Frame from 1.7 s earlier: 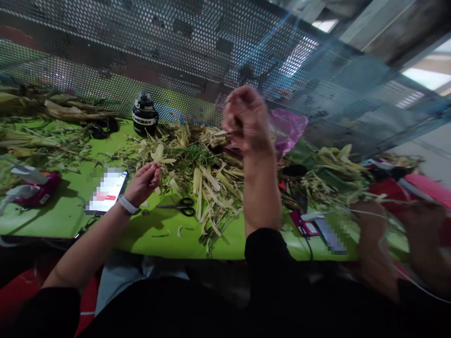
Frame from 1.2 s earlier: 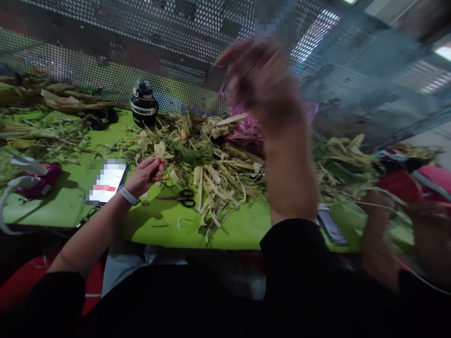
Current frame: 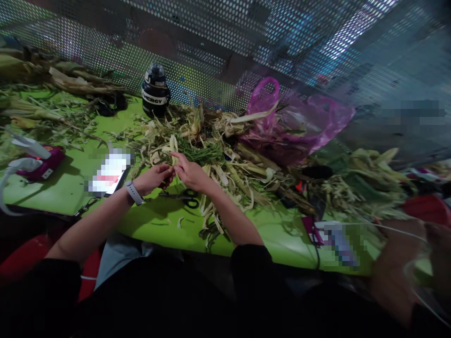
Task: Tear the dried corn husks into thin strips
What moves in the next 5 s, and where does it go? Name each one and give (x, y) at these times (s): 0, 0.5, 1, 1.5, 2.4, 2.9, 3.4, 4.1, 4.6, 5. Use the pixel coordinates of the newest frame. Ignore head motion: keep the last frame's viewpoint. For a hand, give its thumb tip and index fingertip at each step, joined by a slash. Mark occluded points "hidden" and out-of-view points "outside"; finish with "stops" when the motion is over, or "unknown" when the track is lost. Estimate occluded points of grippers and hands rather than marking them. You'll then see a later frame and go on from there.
right hand: (176, 168)/(171, 154) (184, 168)/(176, 157) (180, 171)/(173, 161) (180, 171)/(172, 161) (185, 170)/(184, 171) (184, 173)/(183, 174) (181, 171)/(181, 172) (186, 171)/(186, 172) (182, 173)/(182, 168) (180, 175)/(183, 172)

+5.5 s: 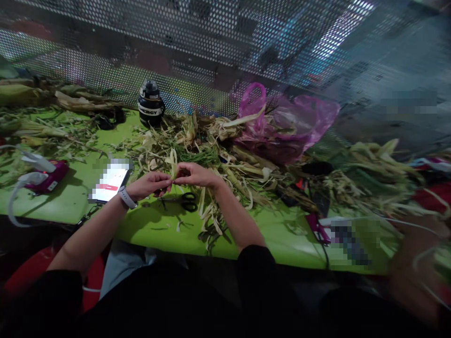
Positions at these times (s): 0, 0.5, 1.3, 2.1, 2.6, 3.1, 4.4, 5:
small folded corn husk piece: (173, 169) (172, 174) (172, 168) (171, 167) (171, 167) (172, 168) (183, 179) (168, 175)
long pale corn husk: hidden hidden hidden hidden hidden hidden (206, 166) (174, 153)
left hand: (174, 183)/(170, 191) (174, 195)/(168, 201) (172, 181)/(171, 186) (168, 179)/(173, 179) (167, 179)/(168, 183) (170, 180)/(170, 185) (188, 157)/(187, 159) (159, 164)/(160, 170)
right hand: (174, 184)/(178, 179) (176, 192)/(178, 188) (175, 178)/(176, 179) (172, 175)/(175, 177) (169, 179)/(173, 178) (171, 175)/(175, 175) (172, 163)/(169, 172) (171, 176)/(174, 179)

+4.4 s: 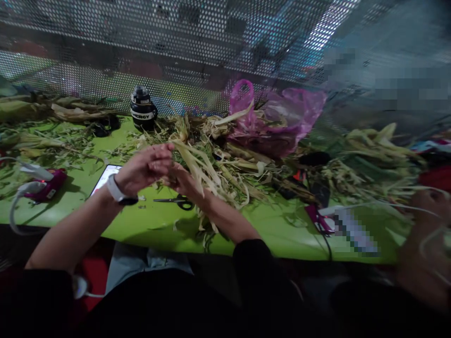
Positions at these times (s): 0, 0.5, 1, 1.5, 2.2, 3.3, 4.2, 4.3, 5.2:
small folded corn husk piece: (174, 179) (160, 176) (179, 176) (178, 178) (176, 181) hidden (161, 164) (161, 165) (159, 175)
long pale corn husk: (194, 164) (165, 155) (166, 161) (167, 168) (161, 161) (173, 153) (172, 156) hidden hidden
left hand: (174, 157)/(172, 159) (151, 167)/(154, 172) (169, 185)/(172, 194) (151, 148)/(153, 154) (133, 146)/(137, 148) (138, 148)/(139, 146) (159, 162)/(159, 168) (161, 164)/(160, 171) (160, 165)/(161, 167)
right hand: (162, 164)/(160, 174) (162, 177)/(166, 180) (171, 168)/(173, 171) unknown

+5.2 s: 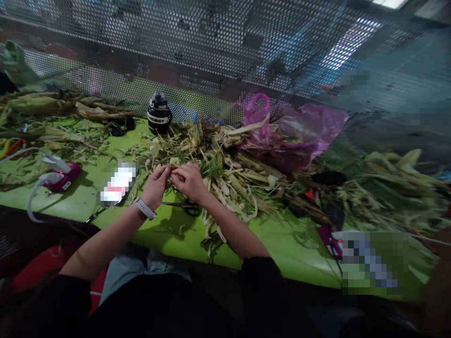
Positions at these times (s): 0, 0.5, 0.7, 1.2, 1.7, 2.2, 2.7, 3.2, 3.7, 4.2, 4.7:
small folded corn husk piece: (171, 177) (176, 174) (174, 172) (177, 177) (174, 180) (175, 174) (176, 176) (182, 180) (184, 184) (182, 176) (184, 184)
left hand: (174, 167)/(174, 168) (177, 172)/(176, 174) (178, 176)/(174, 166) (176, 176)/(175, 176) (173, 177)/(172, 175) (171, 185)/(175, 180) (177, 186)/(176, 186) (183, 191)/(178, 193) (187, 196)/(183, 196) (185, 187)/(181, 187) (188, 194)/(184, 198)
right hand: (171, 176)/(171, 176) (180, 169)/(179, 170) (179, 171)/(179, 172) (183, 172)/(180, 172) (180, 184)/(186, 189) (181, 165)/(183, 170) (179, 169)/(183, 175) (184, 174)/(190, 184) (186, 179)/(191, 184) (196, 172)/(201, 179) (183, 173)/(187, 175)

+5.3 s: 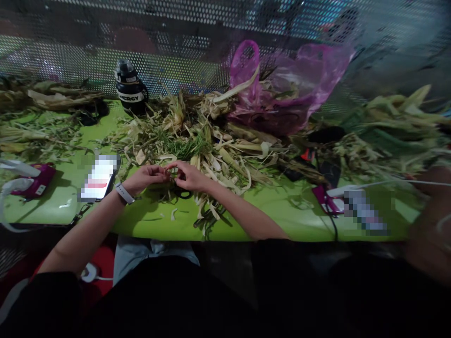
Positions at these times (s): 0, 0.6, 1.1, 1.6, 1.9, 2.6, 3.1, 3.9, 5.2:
right hand: (177, 180)/(167, 171) (175, 179)/(169, 178) (174, 171)/(169, 167) (171, 176)/(166, 172) (171, 177)/(166, 174) (172, 179)/(168, 177) (171, 181)/(167, 178) (172, 182)/(169, 180) (172, 187)/(176, 185)

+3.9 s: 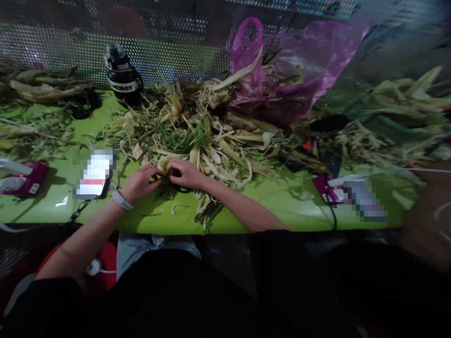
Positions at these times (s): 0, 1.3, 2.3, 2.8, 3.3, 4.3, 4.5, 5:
small folded corn husk piece: (164, 167) (168, 168) (165, 173) (167, 174) (167, 178) stops
left hand: (161, 180)/(163, 177) (163, 178)/(164, 176) (162, 173)/(158, 175) (166, 178)/(162, 180) (169, 184)/(168, 187) (166, 180)/(163, 178) stops
right hand: (171, 177)/(168, 175) (171, 182)/(175, 180) (171, 163)/(175, 167) (172, 164)/(176, 167) (160, 166)/(166, 168) (169, 182)/(169, 183) (171, 182)/(170, 183) (172, 184)/(172, 184)

